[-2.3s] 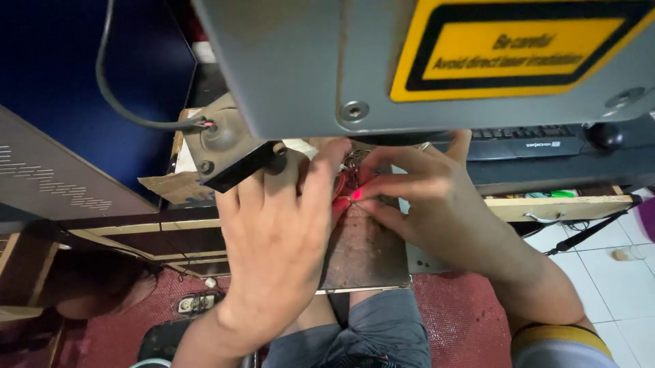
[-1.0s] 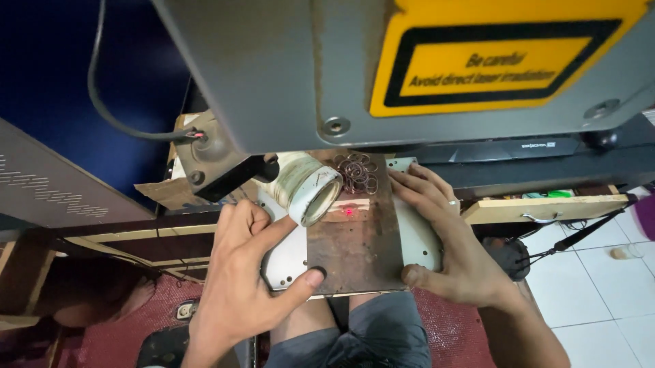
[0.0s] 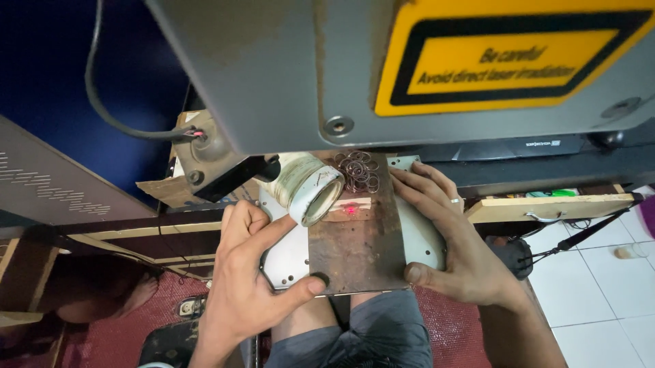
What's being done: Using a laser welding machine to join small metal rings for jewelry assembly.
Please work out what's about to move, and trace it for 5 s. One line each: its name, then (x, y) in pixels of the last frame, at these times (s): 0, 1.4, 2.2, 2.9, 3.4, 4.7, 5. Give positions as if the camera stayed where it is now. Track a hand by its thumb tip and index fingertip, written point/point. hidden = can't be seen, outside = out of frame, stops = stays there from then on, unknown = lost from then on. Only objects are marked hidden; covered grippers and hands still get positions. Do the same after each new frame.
small metal ring: hidden hidden hidden (335, 240) (352, 235) (361, 226) (352, 214)
left hand: (321, 287)/(298, 215) (182, 232)/(166, 197) (302, 265)/(282, 263) (327, 237)/(329, 221) (345, 234)/(328, 187) (351, 227)/(345, 228) (336, 218)/(325, 202)
right hand: (408, 274)/(389, 185) (449, 164)/(488, 140) (384, 200)/(385, 180) (355, 160)/(356, 137) (368, 245)/(368, 234) (369, 230)/(367, 221) (361, 210)/(365, 203)

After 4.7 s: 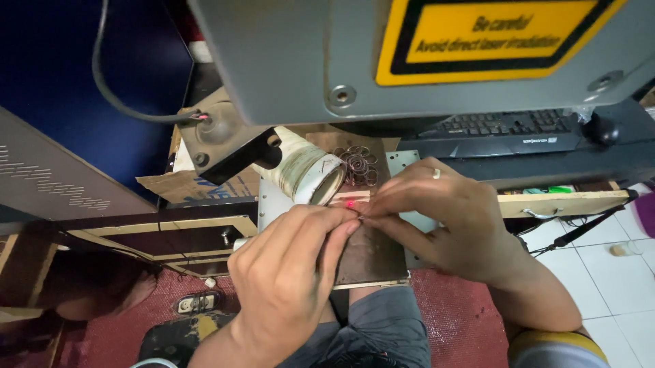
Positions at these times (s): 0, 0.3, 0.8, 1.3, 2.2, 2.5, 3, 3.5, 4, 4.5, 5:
small metal ring: (360, 217) (351, 207) (347, 200) stops
left hand: (350, 217)/(344, 219) (335, 208)/(324, 193) (349, 200)/(293, 181) (335, 192)/(298, 159) (321, 262)/(309, 204) (319, 257)/(308, 211) (319, 273)/(306, 196) (259, 278)/(288, 199) (253, 233)/(228, 194) (287, 255)/(236, 210) (275, 270)/(240, 244)
right hand: (367, 221)/(366, 212) (360, 202)/(363, 196) (351, 198)/(364, 195) (359, 196)/(366, 194) (403, 271)/(389, 178) (401, 270)/(390, 178) (405, 271)/(391, 180) (437, 159)/(454, 134) (426, 166)/(459, 147) (426, 167)/(457, 158) (424, 167)/(457, 170)

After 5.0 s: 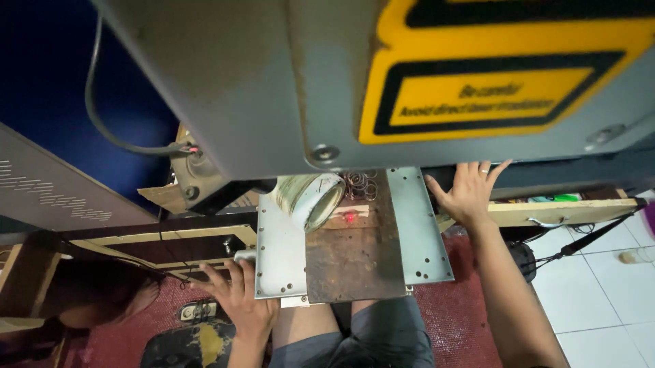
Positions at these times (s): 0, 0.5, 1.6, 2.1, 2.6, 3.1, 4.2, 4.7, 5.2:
clear plastic bag: hidden hidden hidden hidden hidden (510, 115) (390, 246) (392, 241) (407, 239)
handful of silver rings: hidden hidden hidden hidden hidden (513, 145) (439, 226) (387, 260) (361, 281)
left hand: (276, 283)/(240, 257) (286, 335)/(290, 273) (309, 318)/(318, 273) (258, 340)/(240, 297) (273, 336)/(259, 316) outside/(271, 347) (307, 240)/(367, 199) (310, 231)/(370, 200) (327, 232)/(380, 202)
right hand: (427, 177)/(460, 180) (361, 224)/(355, 211) (397, 146)/(387, 140) (489, 116)/(486, 105) (445, 111)/(450, 108) (516, 150)/(521, 140) (435, 248)/(427, 187) (443, 200)/(449, 170) (482, 190)/(491, 168)

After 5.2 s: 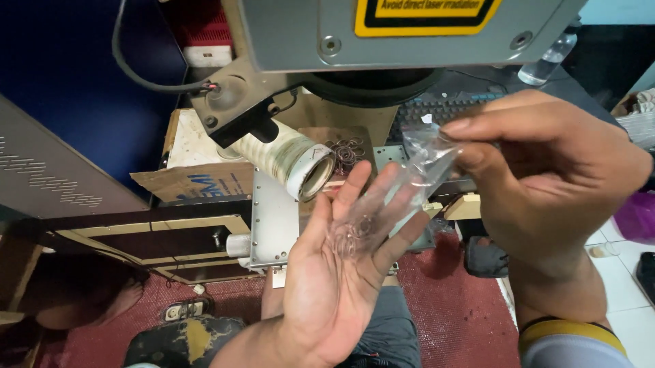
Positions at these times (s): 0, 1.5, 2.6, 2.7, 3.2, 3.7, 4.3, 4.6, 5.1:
clear plastic bag: (393, 194) (385, 221) (380, 234) (383, 236) (381, 234) (373, 238) (375, 236) (376, 237) (372, 230)
left hand: (321, 194)/(368, 168) (337, 223)/(341, 220) (316, 237)/(330, 234) (316, 239)/(332, 236) (321, 241)/(331, 235) (315, 244)/(321, 239) (314, 242)/(321, 238) (317, 243)/(323, 239) (314, 235)/(318, 230)
right hand: (454, 141)/(462, 126) (448, 213)/(422, 186) (344, 179)/(326, 133) (345, 180)/(318, 147) (342, 181)/(345, 159) (315, 163)/(384, 166) (314, 190)/(325, 193) (325, 179)/(307, 198) (341, 130)/(299, 167)

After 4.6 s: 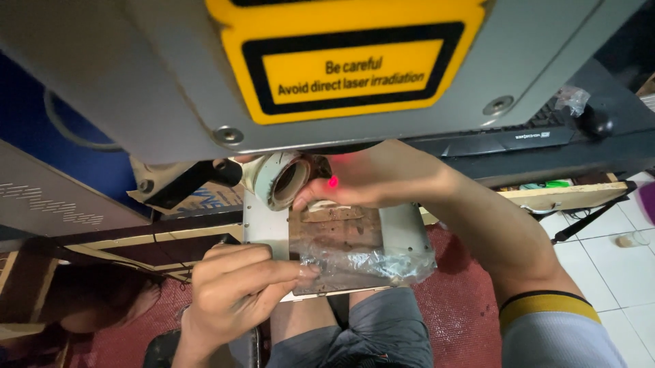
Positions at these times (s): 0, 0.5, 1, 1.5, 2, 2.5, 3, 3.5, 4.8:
clear plastic bag: (368, 266) (364, 257) (367, 254) (367, 254) (366, 253) (372, 260) (371, 260) (372, 261) (399, 286)
left hand: (303, 275)/(311, 269) (301, 265)/(305, 259) (305, 263)/(311, 256) (306, 264)/(310, 257) (304, 262)/(311, 256) (307, 269)/(318, 260) (307, 270)/(317, 262) (306, 270)/(316, 261) (353, 271)/(352, 253)
right hand: (313, 201)/(299, 216) (332, 143)/(287, 186) (276, 173)/(242, 160) (276, 174)/(278, 176) (337, 192)/(397, 180) (339, 188)/(314, 181) (324, 174)/(313, 183) (318, 160)/(330, 139) (373, 251)/(361, 240)

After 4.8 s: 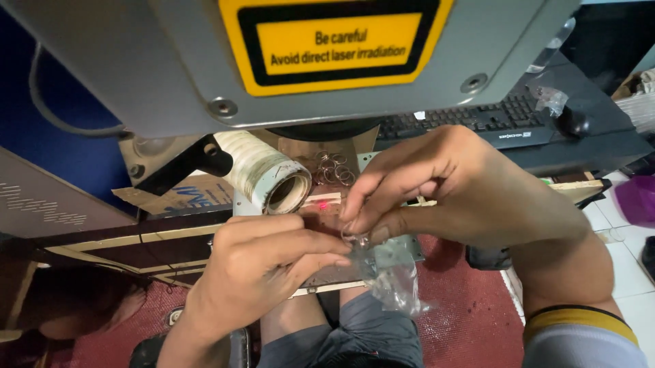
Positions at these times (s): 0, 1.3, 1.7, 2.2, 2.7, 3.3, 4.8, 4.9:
clear plastic bag: (391, 276) (380, 287) (379, 286) (370, 297) (336, 267) (350, 295) stops
small bunch of metal rings: (354, 236) (364, 258) (371, 255) (364, 256) hidden hidden hidden hidden
left hand: (346, 263)/(344, 246) (349, 265)/(343, 249) (337, 262)/(344, 251) (344, 247)/(350, 239) (334, 217)/(327, 202) (317, 249)/(316, 244) stops
right hand: (365, 242)/(354, 231) (368, 261)/(356, 253) (370, 254)/(358, 248) (370, 254)/(361, 247) (354, 224)/(341, 220) (324, 175)/(319, 169) (321, 167)/(313, 163) (321, 166)/(315, 163)

